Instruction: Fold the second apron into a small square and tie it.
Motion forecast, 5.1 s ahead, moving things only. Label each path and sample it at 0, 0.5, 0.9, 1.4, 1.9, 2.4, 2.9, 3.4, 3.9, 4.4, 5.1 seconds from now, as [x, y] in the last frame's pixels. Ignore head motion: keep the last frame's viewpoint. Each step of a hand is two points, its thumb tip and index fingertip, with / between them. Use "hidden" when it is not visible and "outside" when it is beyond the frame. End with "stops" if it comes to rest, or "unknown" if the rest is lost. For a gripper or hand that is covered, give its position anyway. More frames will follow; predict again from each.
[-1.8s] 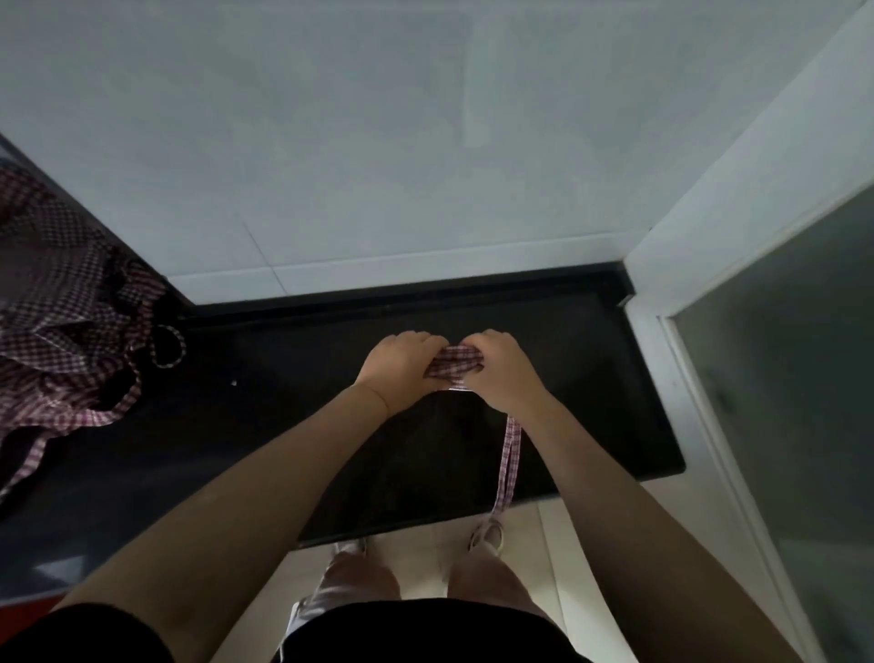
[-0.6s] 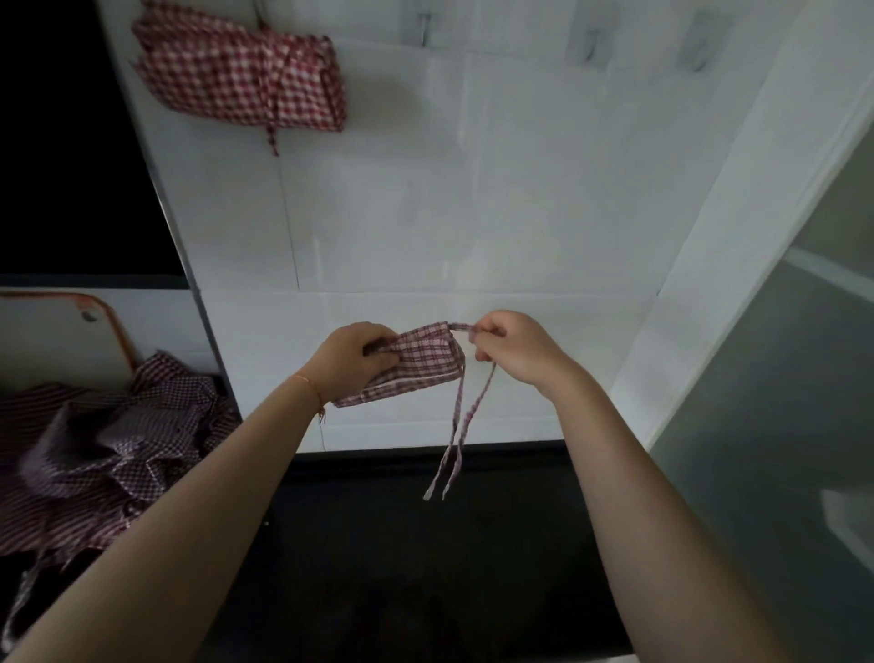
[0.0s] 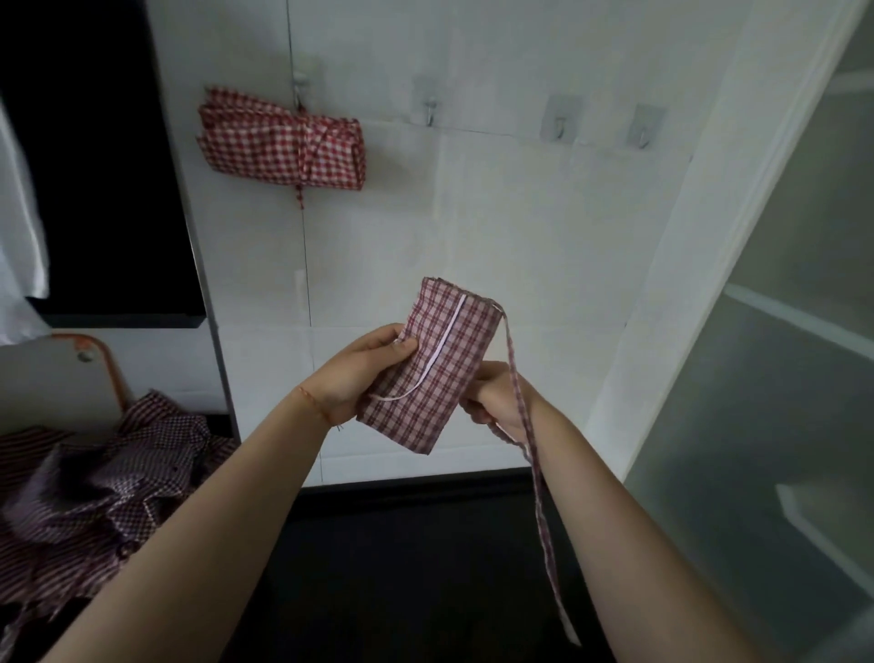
mauve plaid apron bundle: [432, 365] [403, 371] [403, 382] [397, 453] [396, 464] [370, 400] [327, 382] [330, 410] [379, 508] [375, 421] [438, 493]
left hand: [415, 342]/[429, 343] [389, 346]/[400, 356] [395, 356]/[402, 368] [405, 419]/[408, 412] [412, 428]/[399, 440] [357, 378]/[374, 383] [332, 386]/[345, 376] [355, 393]/[367, 398] [402, 461]/[384, 472] [347, 396]/[365, 405] [410, 475]/[422, 482]
right hand: [455, 387]/[460, 394] [509, 378]/[485, 374] [421, 417]/[405, 409] [412, 391]/[411, 402] [397, 390]/[402, 395] [439, 368]/[426, 389] [414, 384]/[397, 401] [384, 434]/[391, 458] [407, 433]/[405, 448] [407, 440]/[405, 462] [458, 493]/[442, 497]

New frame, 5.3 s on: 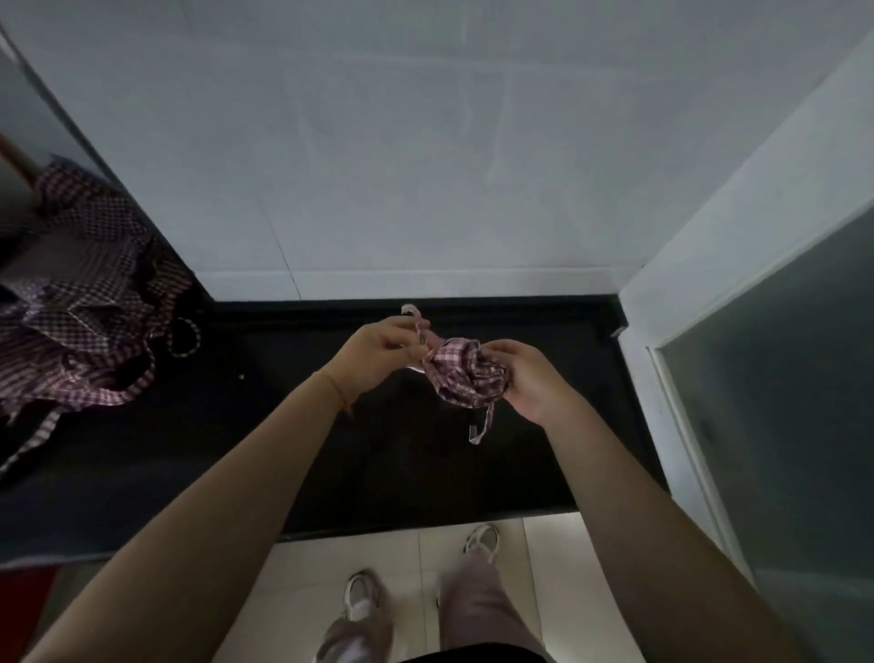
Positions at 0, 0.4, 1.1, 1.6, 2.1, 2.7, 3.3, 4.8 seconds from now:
mauve plaid apron bundle: [464, 372] [443, 421] [442, 436] [432, 421] [429, 423] [434, 424] [443, 429] [414, 397]
left hand: [423, 353]/[431, 353] [442, 407]/[440, 414] [451, 413]/[449, 413] [437, 391]/[434, 411] [432, 398]/[436, 400] [437, 399]/[436, 403] [446, 406]/[442, 407] [418, 408]/[424, 413]
right hand: [480, 357]/[472, 355] [461, 419]/[458, 410] [431, 389]/[438, 403] [456, 408]/[455, 413] [439, 402]/[441, 392] [452, 412]/[452, 405] [460, 412]/[461, 403] [432, 394]/[432, 396]

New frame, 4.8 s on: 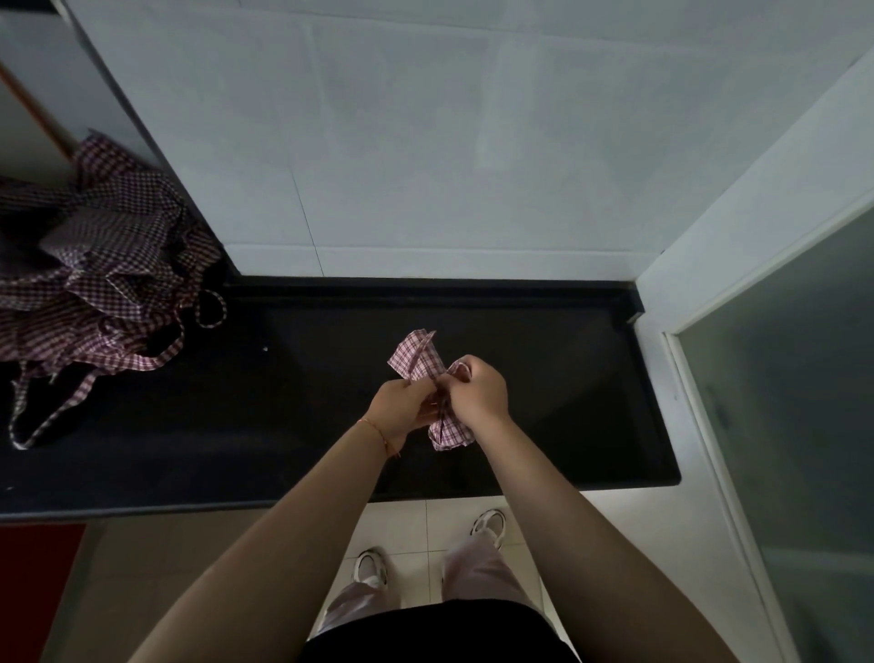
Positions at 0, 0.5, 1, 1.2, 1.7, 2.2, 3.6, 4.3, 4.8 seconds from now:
mauve plaid apron bundle: [432, 375] [435, 394] [433, 394] [436, 396] [433, 397] [434, 408] [431, 402] [431, 414] [454, 365]
left hand: [435, 385]/[440, 391] [415, 395]/[426, 395] [411, 381]/[404, 349] [429, 390]/[420, 390] [427, 369]/[440, 381] [442, 378]/[453, 385] [435, 368]/[428, 371] [434, 383]/[434, 380] [444, 392]/[440, 383]
right hand: [449, 372]/[449, 375] [455, 375]/[450, 379] [456, 373]/[448, 381] [456, 373]/[448, 379] [451, 371]/[446, 377] [440, 361]/[440, 361] [438, 370]/[435, 371] [440, 390]/[440, 367] [443, 390]/[441, 387]

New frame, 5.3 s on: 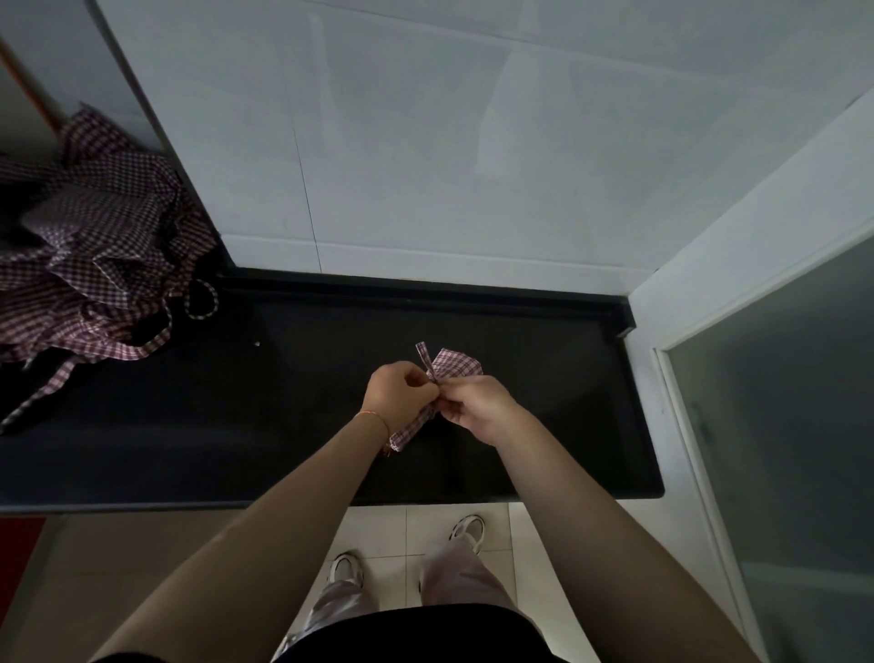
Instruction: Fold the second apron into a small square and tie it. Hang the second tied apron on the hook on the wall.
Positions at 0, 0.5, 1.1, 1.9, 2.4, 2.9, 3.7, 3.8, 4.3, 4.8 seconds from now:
mauve plaid apron bundle: [440, 381] [425, 396] [425, 299] outside outside outside outside outside outside outside
left hand: [432, 386]/[431, 385] [387, 393]/[397, 399] [403, 275]/[396, 248] outside unknown
right hand: [441, 390]/[430, 382] [450, 381]/[447, 374] [457, 263]/[448, 269] outside unknown

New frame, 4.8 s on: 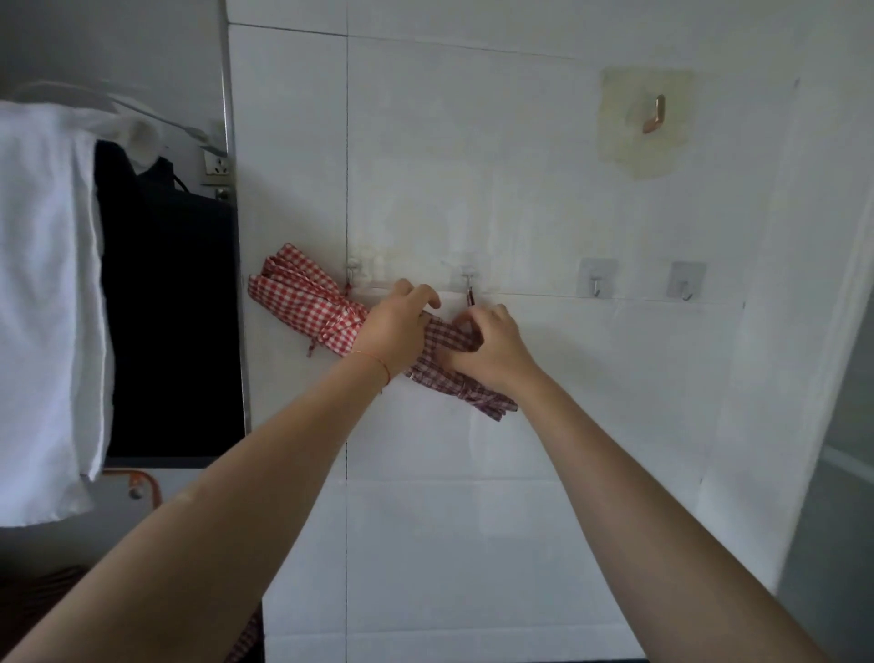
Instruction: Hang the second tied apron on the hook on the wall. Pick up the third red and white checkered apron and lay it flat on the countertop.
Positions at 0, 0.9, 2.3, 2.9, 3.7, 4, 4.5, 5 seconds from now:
mauve plaid apron bundle: [448, 366] [430, 327] [459, 367] stops
bright red gingham apron bundle: [322, 309] [320, 301] hidden hidden [332, 324] stops
fine-checked apron with flower embroidery: hidden hidden [103, 630] [17, 619] outside outside outside outside
left hand: [418, 312]/[431, 304] [364, 335]/[377, 307] [182, 659]/[187, 651] [131, 640]/[156, 616] [311, 621]/[301, 639] outside outside outside
right hand: [436, 349]/[453, 327] [404, 360]/[432, 325] [256, 659]/outside [154, 627]/[184, 597] [442, 601]/[436, 612] outside outside outside

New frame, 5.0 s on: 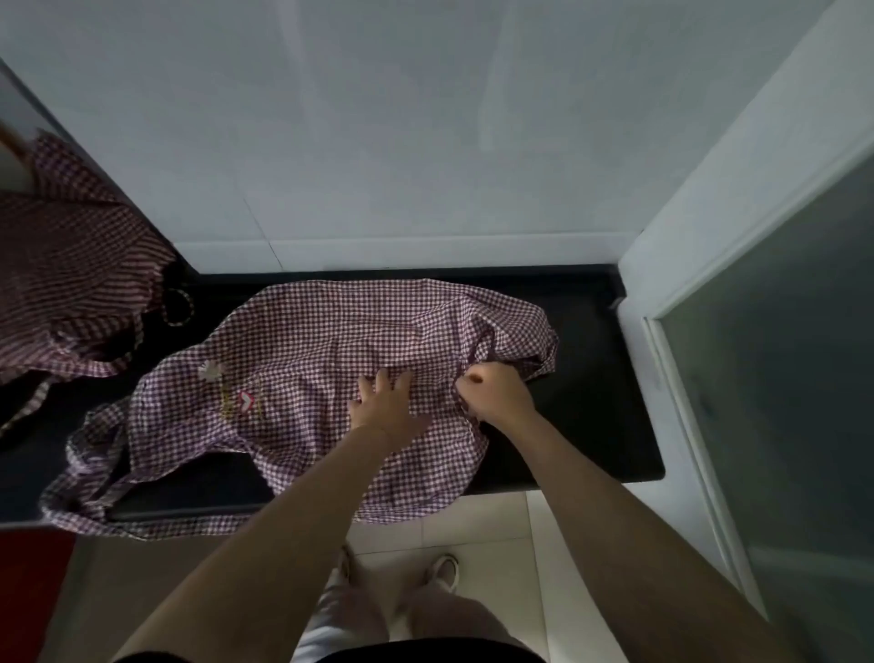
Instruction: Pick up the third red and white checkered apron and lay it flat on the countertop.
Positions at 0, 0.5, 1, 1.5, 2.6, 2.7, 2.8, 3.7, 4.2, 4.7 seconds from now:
fine-checked apron with flower embroidery: [341, 383] [323, 377] [350, 345] [345, 345] [349, 312] [371, 297] [377, 283] [392, 354] [405, 350] [424, 324]
left hand: [428, 417]/[406, 371] [373, 393]/[379, 386] [318, 289]/[326, 291] [395, 432]/[365, 378] [188, 108]/[220, 133] [188, 108]/[218, 128] [192, 105]/[222, 124] [305, 201]/[336, 200] [376, 220]/[388, 188] [325, 191]/[344, 163]
right hand: [463, 380]/[474, 399] [493, 351]/[497, 356] [577, 257]/[579, 255] [443, 368]/[442, 375] [493, 201]/[491, 218] [513, 178]/[510, 195] [532, 149]/[521, 147] [448, 233]/[445, 212] [395, 245]/[470, 185] [518, 206]/[511, 186]

